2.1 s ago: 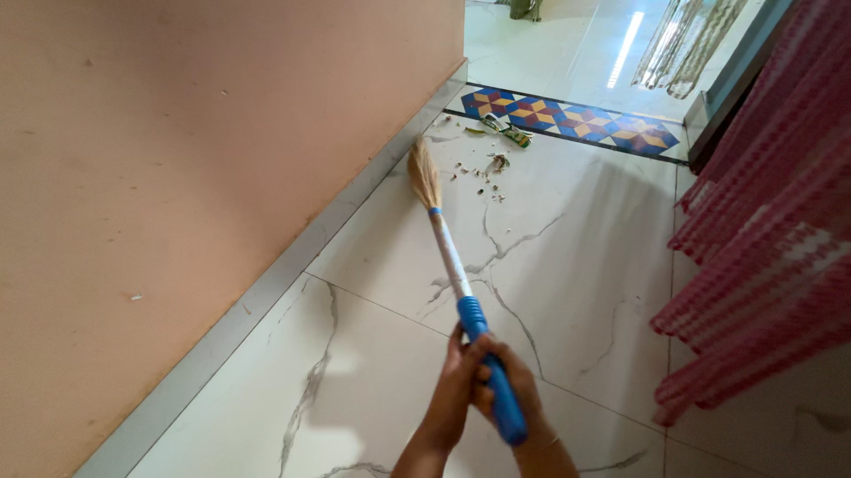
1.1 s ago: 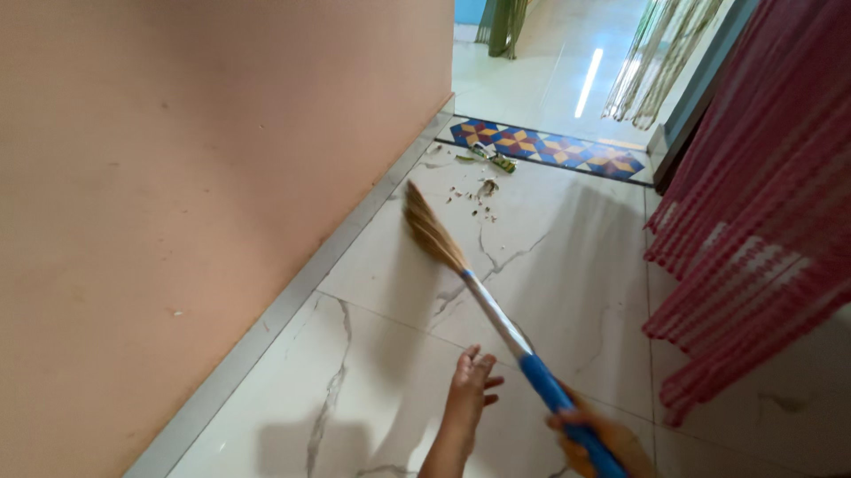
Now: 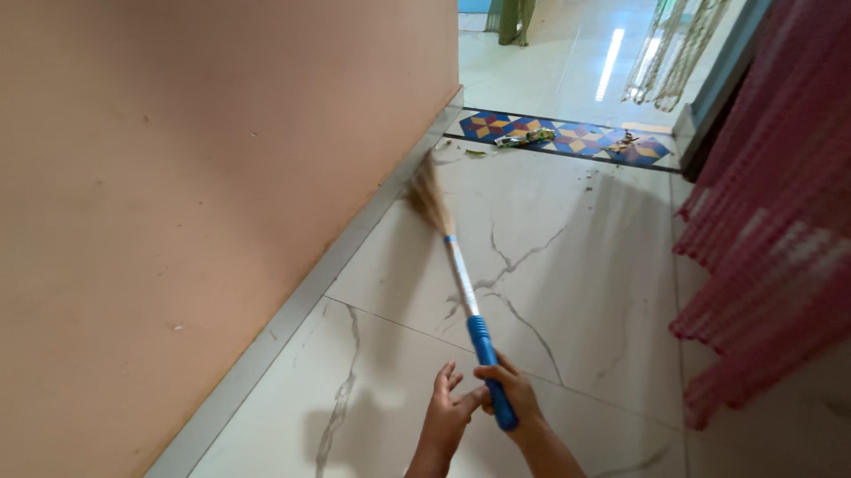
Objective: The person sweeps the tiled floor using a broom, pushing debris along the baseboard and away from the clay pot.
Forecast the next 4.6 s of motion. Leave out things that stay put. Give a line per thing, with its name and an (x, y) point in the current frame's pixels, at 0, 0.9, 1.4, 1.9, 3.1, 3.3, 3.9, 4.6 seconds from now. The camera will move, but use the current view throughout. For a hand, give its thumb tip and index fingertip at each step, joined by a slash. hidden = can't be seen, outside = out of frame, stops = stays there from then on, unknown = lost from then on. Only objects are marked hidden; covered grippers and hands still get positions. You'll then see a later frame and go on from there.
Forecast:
grass broom with blue handle: (465, 289) (444, 279) (480, 286) (462, 298) (450, 284) (471, 292) (480, 292) (478, 290)
left hand: (482, 387)/(449, 363) (496, 364)/(445, 336) (502, 365)/(447, 336) (489, 370)/(449, 344) (498, 353)/(455, 334) (502, 355)/(464, 335) (511, 356)/(471, 335) (511, 363)/(469, 335)
right hand: (483, 367)/(484, 348) (478, 370)/(465, 352) (487, 366)/(482, 342) (481, 374)/(468, 359) (488, 366)/(472, 361) (492, 365)/(476, 366) (496, 366)/(483, 347) (494, 363)/(481, 340)

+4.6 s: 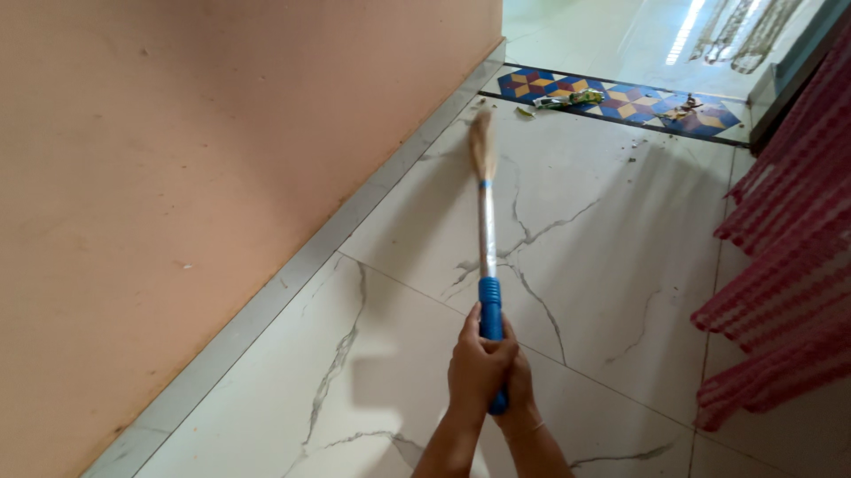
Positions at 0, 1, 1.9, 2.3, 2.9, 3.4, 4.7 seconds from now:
grass broom with blue handle: (488, 258) (540, 260) (457, 251) (453, 256) (442, 251) (451, 269) (476, 258)
left hand: (510, 336)/(473, 303) (523, 347)/(504, 319) (483, 341)/(455, 318) (479, 344)/(447, 319) (466, 341)/(436, 314) (461, 348)/(438, 320) (481, 347)/(456, 312)
right hand: (495, 335)/(487, 310) (523, 336)/(513, 315) (473, 341)/(472, 312) (467, 345)/(467, 315) (455, 338)/(457, 308) (456, 351)/(461, 322) (478, 339)/(486, 315)

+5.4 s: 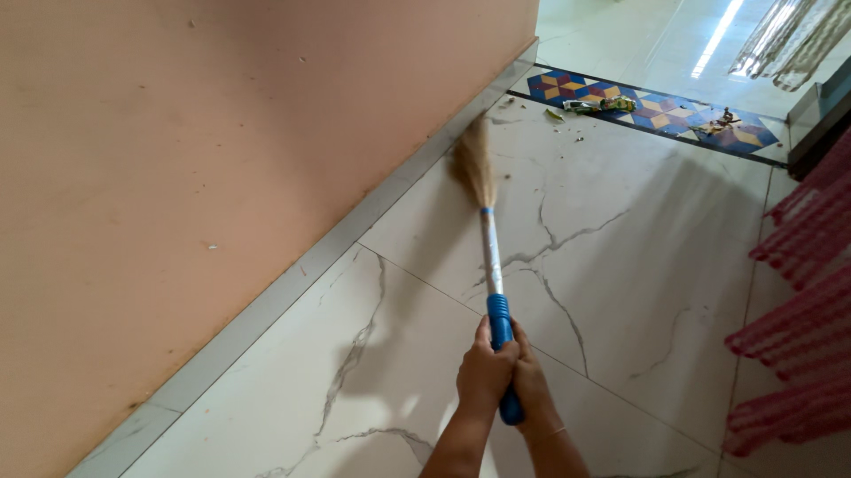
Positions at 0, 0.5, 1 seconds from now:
grass broom with blue handle: (493, 271) (498, 265) (520, 267)

